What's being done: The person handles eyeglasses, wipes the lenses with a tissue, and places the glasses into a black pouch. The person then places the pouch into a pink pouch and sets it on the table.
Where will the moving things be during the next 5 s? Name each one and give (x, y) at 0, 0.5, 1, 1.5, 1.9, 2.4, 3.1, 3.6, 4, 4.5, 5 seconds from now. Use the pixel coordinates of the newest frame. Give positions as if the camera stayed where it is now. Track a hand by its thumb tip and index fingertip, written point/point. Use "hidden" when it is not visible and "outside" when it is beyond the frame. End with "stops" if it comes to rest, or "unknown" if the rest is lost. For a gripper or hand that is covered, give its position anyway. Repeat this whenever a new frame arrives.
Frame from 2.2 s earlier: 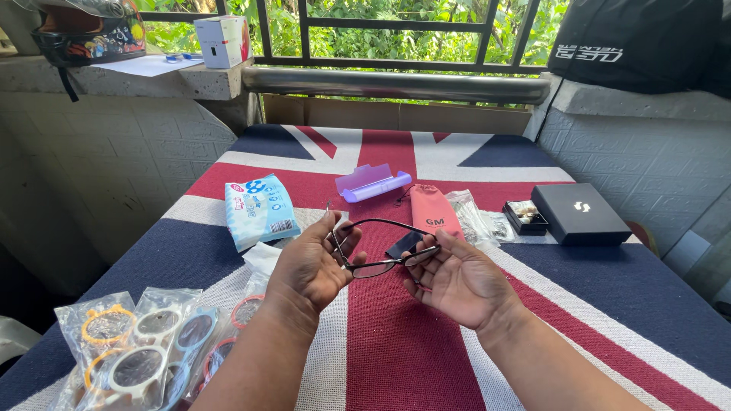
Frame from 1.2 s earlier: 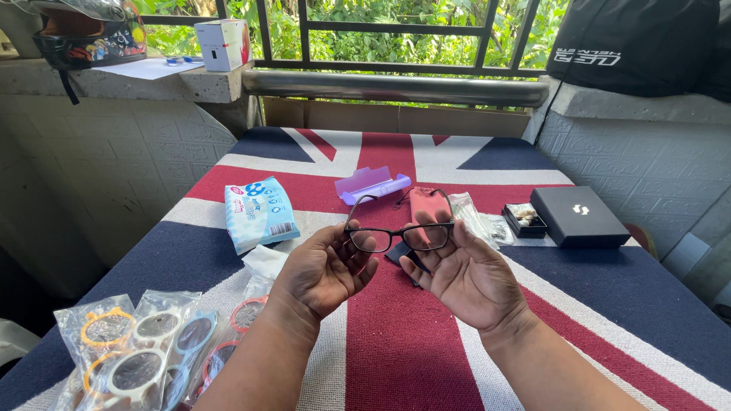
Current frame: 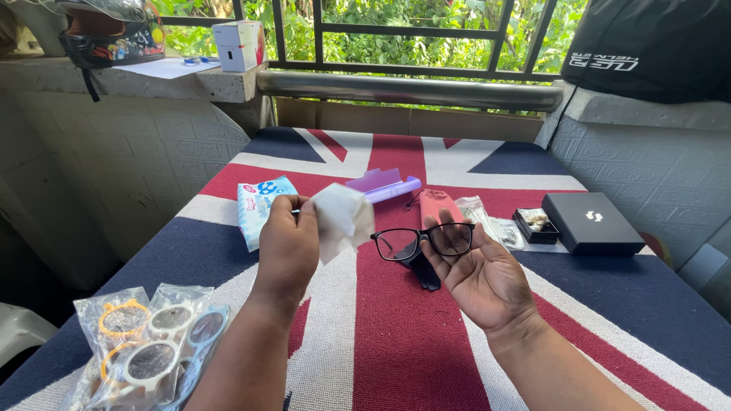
black-framed eyeglasses: (423, 240) (426, 241) (432, 245) (435, 249) (437, 248) (439, 245) (447, 243) (442, 246) (442, 243) (438, 248) (438, 250)
white tissue wipe: (342, 219) (343, 193) (406, 264) (414, 267) (421, 263) (416, 261) (412, 269) (366, 222) (363, 224) (359, 233) (345, 238)
left hand: (308, 200)/(312, 205) (315, 188)/(335, 187) (396, 279)/(404, 232) (407, 267)/(406, 261) (409, 261)/(403, 267) (408, 259)/(417, 252) (403, 281)/(416, 250) (350, 209)/(360, 206) (353, 212)/(352, 201) (343, 218)/(353, 220) (334, 225)/(348, 223)
right hand: (478, 222)/(462, 226) (481, 223)/(467, 227) (471, 223)/(440, 223) (478, 227)/(450, 223) (474, 226)/(452, 221) (483, 220)/(461, 218) (490, 217)/(476, 215) stops

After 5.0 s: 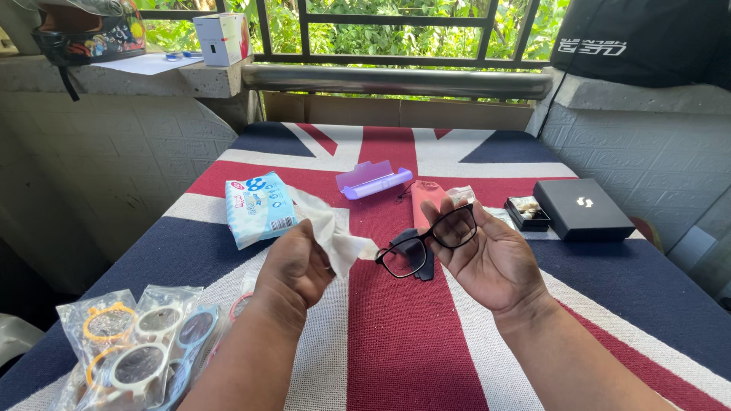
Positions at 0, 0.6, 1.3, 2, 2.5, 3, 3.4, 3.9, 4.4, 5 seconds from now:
black-framed eyeglasses: (426, 240) (436, 239) (433, 237) (438, 232) (442, 232) (435, 236) (436, 239) (384, 200) (387, 199) (395, 204)
white tissue wipe: (331, 232) (411, 286) (406, 275) (405, 265) (409, 273) (406, 270) (410, 277) (382, 243) stops
left hand: (321, 219)/(335, 217) (400, 291)/(419, 267) (405, 263)/(419, 262) (398, 249)/(417, 244) (398, 265)/(416, 260) (403, 260)/(419, 249) (406, 280)/(420, 261) (387, 238)/(405, 233) (386, 236)/(398, 236) (393, 244)/(408, 236)
right hand: (479, 204)/(465, 205) (470, 206)/(447, 210) (471, 206)/(448, 207) (474, 203)/(447, 204) (482, 200)/(467, 198) (468, 210)/(445, 207) (465, 208)/(445, 208) (422, 232)/(411, 236) (416, 239)/(405, 243) (422, 234)/(414, 234)

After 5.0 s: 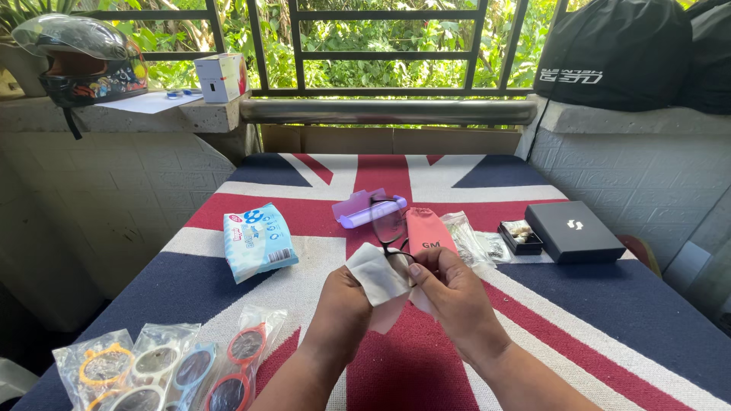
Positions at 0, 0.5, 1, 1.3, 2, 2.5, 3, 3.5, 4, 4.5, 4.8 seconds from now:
black-framed eyeglasses: (389, 237) (386, 273) (385, 292) (387, 293) (384, 293) (387, 298) (400, 269) (399, 266) (399, 268) (389, 264) (406, 240)
white tissue wipe: (380, 281) (361, 254) (357, 260) (361, 256) (348, 255) (353, 260) (359, 264) (363, 271) (354, 266) (336, 256) (369, 272)
left hand: (388, 277)/(403, 269) (364, 260)/(376, 243) (371, 261)/(371, 246) (347, 248)/(360, 248) (343, 248)/(356, 241) (364, 255)/(364, 244) (369, 260)/(379, 251) (388, 273)/(389, 261) (365, 261)/(368, 251) (332, 244)/(343, 239) (382, 275)/(388, 269)
right hand: (417, 266)/(409, 266) (409, 277)/(399, 279) (403, 289)/(393, 287) (398, 290)/(392, 296) (400, 289)/(391, 294) (399, 289)/(391, 294) (424, 270)/(406, 270) (423, 269)/(408, 273) (420, 269)/(406, 277) (412, 274)/(404, 281) (429, 260)/(419, 261)

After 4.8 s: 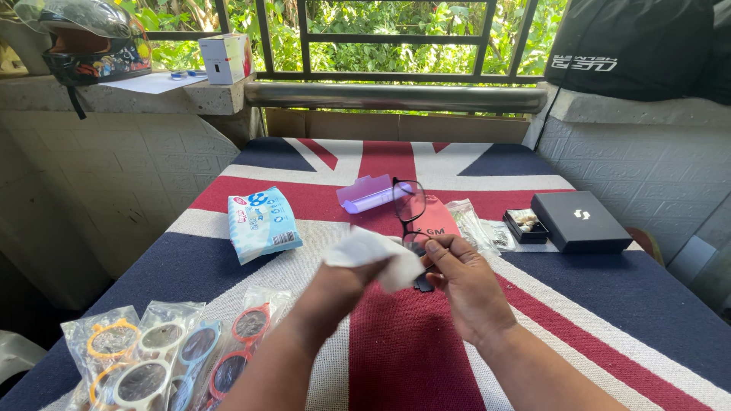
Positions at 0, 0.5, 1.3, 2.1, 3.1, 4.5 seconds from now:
black-framed eyeglasses: (410, 223) (398, 221) (419, 226) (470, 210) (403, 275) (454, 278)
white tissue wipe: (372, 253) (367, 255) (382, 259) (367, 256) (343, 243) (353, 258)
left hand: (385, 257)/(391, 251) (383, 244)/(400, 256) (409, 271)/(409, 266) (381, 262)/(386, 256) (357, 242)/(361, 235) (351, 258)/(360, 254)
right hand: (433, 243)/(422, 244) (419, 255)/(409, 257) (433, 243)/(417, 253) (498, 220)/(483, 225) (429, 258)/(397, 304) (450, 235)/(431, 243)

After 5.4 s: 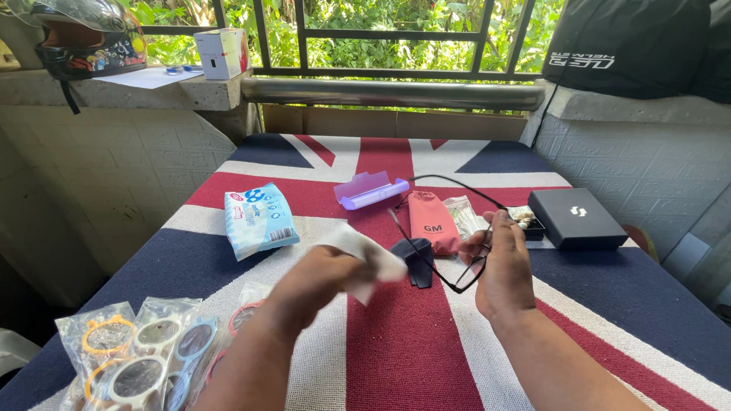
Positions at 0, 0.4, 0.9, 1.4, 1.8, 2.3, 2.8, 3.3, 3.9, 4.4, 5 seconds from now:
black-framed eyeglasses: (471, 245) (460, 244) (437, 240) (456, 235) (468, 232) (481, 232) (471, 227) (449, 223) (409, 247) (425, 251) (432, 245)
white tissue wipe: (365, 256) (401, 273) (366, 250) (358, 238) (326, 221) (328, 247) (307, 260) stops
black cleaning cloth: (415, 259) (415, 259) (415, 259) (415, 259) (415, 259) (415, 259) (439, 247) (393, 249) (382, 274) (381, 269) (384, 281)
left hand: (358, 262)/(377, 254) (423, 277)/(428, 275) (390, 263)/(392, 257) (375, 241)/(382, 238) (338, 219)/(348, 218) (331, 244)/(310, 263) (425, 275)/(422, 266) (362, 228)/(367, 236) (387, 239)/(390, 245) (381, 242)/(384, 238) (384, 238)/(378, 243)
right hand: (506, 214)/(486, 215) (503, 220)/(493, 220) (424, 250)/(403, 251) (442, 239)/(426, 246) (459, 237)/(442, 243) (468, 239)/(458, 251) (463, 241)/(464, 244) (448, 236)/(445, 242) (410, 269)/(398, 265) (427, 257)/(413, 256) (430, 254)/(418, 254)

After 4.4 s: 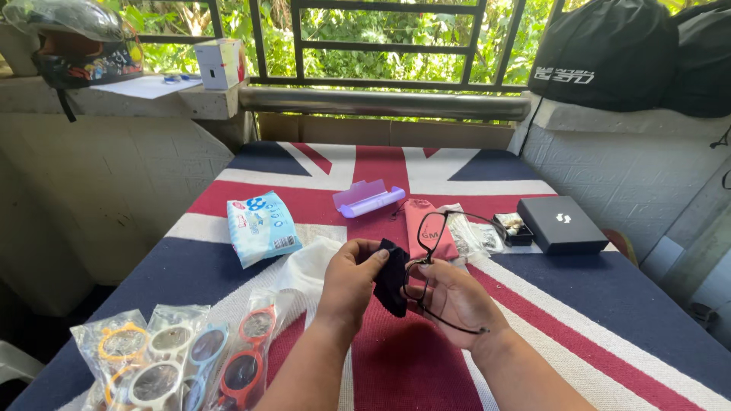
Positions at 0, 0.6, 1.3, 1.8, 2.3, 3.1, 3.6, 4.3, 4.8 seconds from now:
black-framed eyeglasses: (425, 260) (431, 255) (439, 249) (449, 248) (423, 256) (387, 236) (356, 243) stops
black cleaning cloth: (392, 277) (395, 287) (397, 275) (395, 288) (383, 277) (397, 278) (386, 265) (377, 261) (381, 260)
left hand: (384, 252)/(386, 248) (387, 248)/(380, 253) (388, 248)/(391, 250) (389, 246)/(399, 262) (389, 253)/(390, 247) (396, 268)/(375, 244) (391, 266)/(376, 237) (386, 245)/(383, 241) (390, 257)/(380, 229)
right hand: (427, 266)/(414, 266) (429, 263)/(419, 263) (439, 261)/(428, 260) (447, 257)/(436, 254) (424, 268)/(415, 268) (435, 260)/(413, 260) (403, 279)/(398, 274) (403, 278)/(396, 277) (408, 277)/(401, 265)

